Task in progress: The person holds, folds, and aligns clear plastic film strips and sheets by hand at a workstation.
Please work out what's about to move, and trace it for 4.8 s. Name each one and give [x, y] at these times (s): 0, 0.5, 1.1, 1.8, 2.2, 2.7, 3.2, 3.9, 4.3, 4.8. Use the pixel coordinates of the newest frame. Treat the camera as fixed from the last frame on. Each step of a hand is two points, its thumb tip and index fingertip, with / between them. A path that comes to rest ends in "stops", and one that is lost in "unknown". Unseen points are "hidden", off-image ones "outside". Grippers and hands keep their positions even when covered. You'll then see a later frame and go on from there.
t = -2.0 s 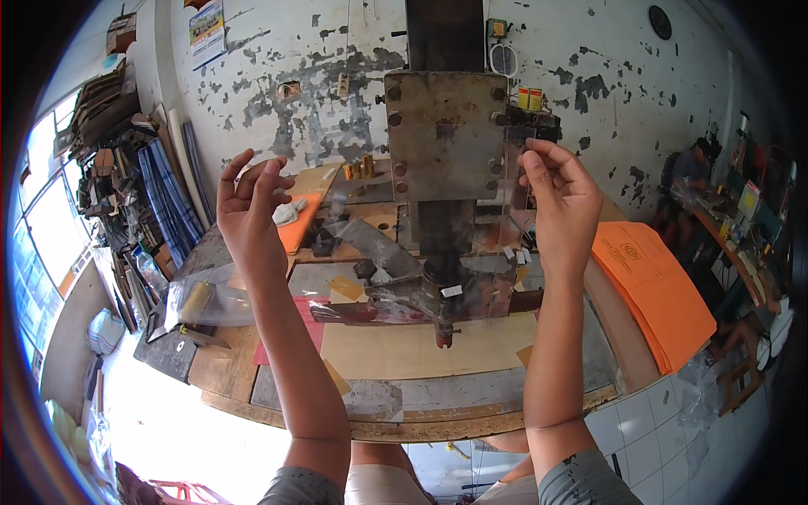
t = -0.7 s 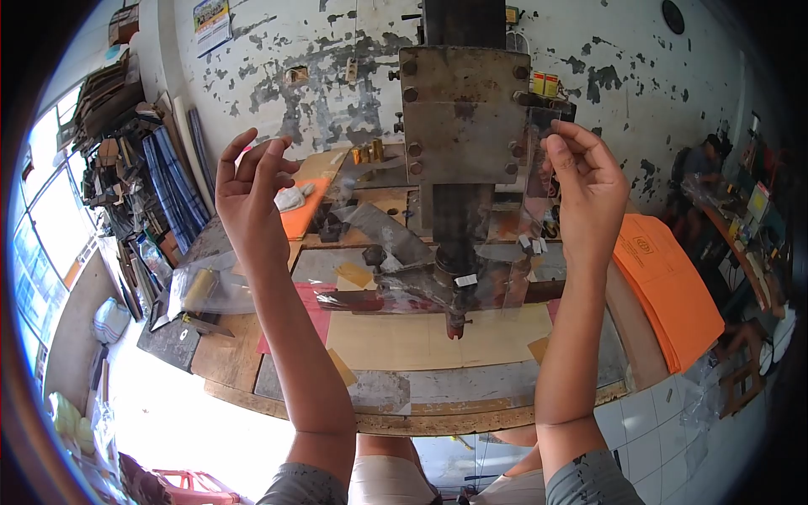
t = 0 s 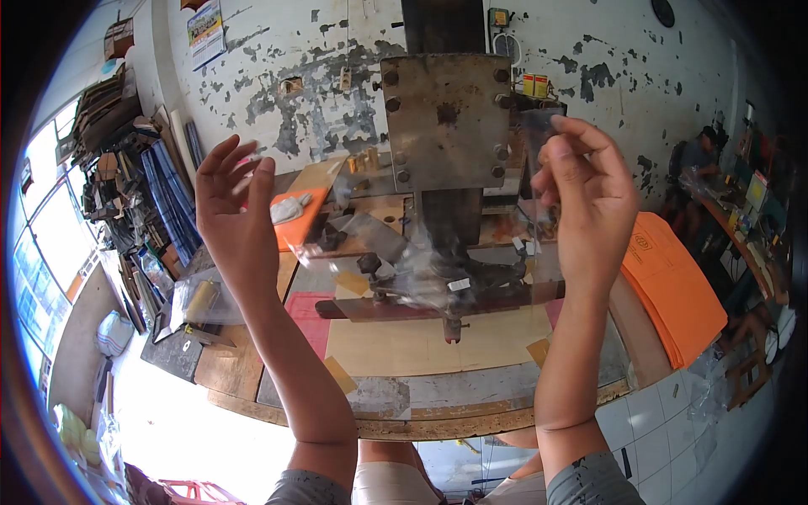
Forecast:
clear plastic film sheet: [410, 227] [412, 270] [427, 246] [426, 240] [421, 239] [418, 235] [422, 231] [426, 235] stops
left hand: [268, 160]/[238, 137] [340, 169]/[337, 169] [276, 153]/[288, 153] [279, 152]/[286, 154] [273, 155]/[273, 143] [275, 157]/[272, 143] [295, 162]/[281, 144] [288, 163]/[280, 148] [283, 161]/[272, 144] [279, 162]/[279, 148]
right hand: [555, 141]/[552, 124] [496, 238]/[498, 209] [583, 140]/[603, 123] [584, 138]/[592, 131] [557, 147]/[559, 133] [549, 148]/[551, 136] [561, 143]/[576, 122] [559, 149]/[565, 128] [562, 148]/[568, 128] [578, 142]/[580, 123]

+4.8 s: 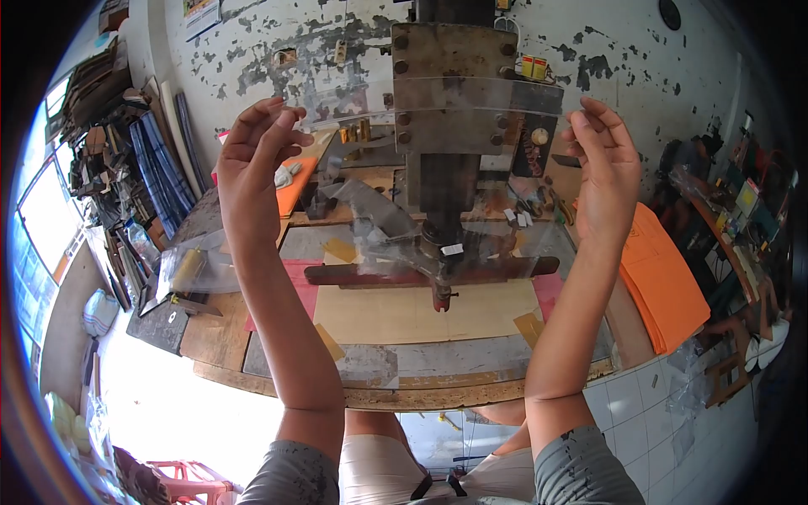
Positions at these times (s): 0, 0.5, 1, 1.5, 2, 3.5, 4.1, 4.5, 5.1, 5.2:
clear plastic film sheet: [432, 189] [424, 206] [439, 222] [446, 236] [449, 240] [515, 206] [486, 151] [475, 142] [469, 151] [470, 152]
left hand: [283, 115]/[283, 103] [328, 108]/[346, 99] [392, 124]/[429, 121] [412, 125]/[441, 131] [458, 162]/[468, 137] [397, 214]/[394, 187] [340, 113]/[348, 121] [320, 112]/[331, 120] [324, 112]/[334, 118] [326, 115]/[336, 121]
right hand: [577, 116]/[580, 101] [509, 161]/[517, 124] [474, 149]/[474, 128] [465, 174]/[484, 132] [486, 173]/[491, 138] [647, 124]/[637, 123] [637, 121]/[624, 115] [628, 117]/[617, 112] stops

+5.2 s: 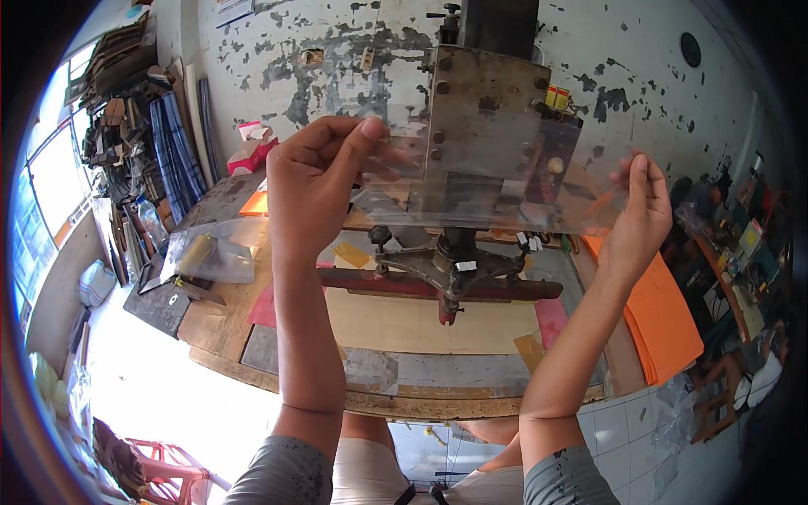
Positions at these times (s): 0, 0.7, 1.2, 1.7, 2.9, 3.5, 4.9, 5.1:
clear plastic film sheet: [499, 177] [495, 185] [495, 184] [492, 176] [487, 173] [476, 262] [475, 209] [473, 209]
left hand: [373, 124]/[379, 131] [379, 124]/[384, 141] [378, 126]/[381, 142] [372, 122]/[371, 133] [357, 120]/[356, 130] [489, 225]/[484, 207] [358, 117]/[361, 121] [358, 115]/[362, 120]
right hand: [640, 159]/[633, 151] [630, 156]/[622, 152] [630, 155]/[622, 151] [633, 155]/[624, 153] [629, 154]/[620, 147] [525, 185]/[517, 175] [615, 160]/[612, 152] [611, 162]/[612, 146]

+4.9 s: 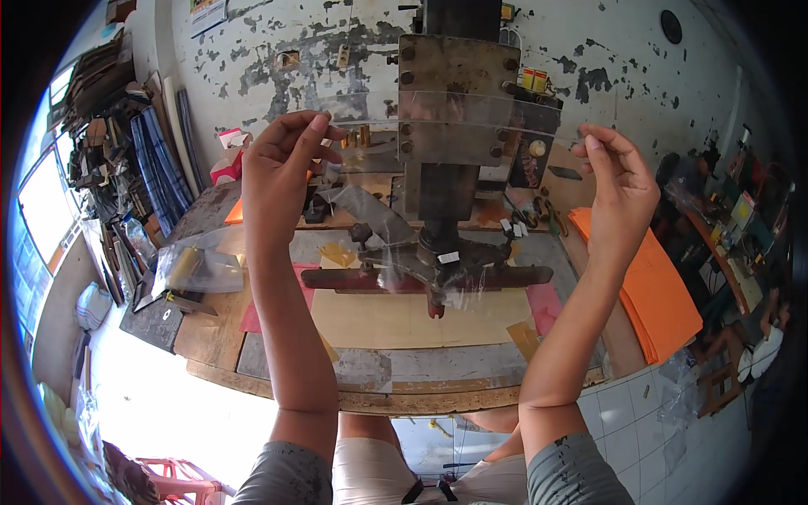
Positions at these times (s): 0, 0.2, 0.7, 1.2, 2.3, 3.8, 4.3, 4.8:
left hand: [322, 116]/[327, 120] [322, 114]/[328, 118] [320, 115]/[325, 114] [307, 110]/[310, 111] [308, 110]/[314, 112] stops
right hand: [594, 137]/[591, 129] [590, 140]/[590, 123] [592, 136]/[594, 122] [583, 137]/[592, 116] [583, 135]/[600, 111] [567, 133]/[581, 114] stops

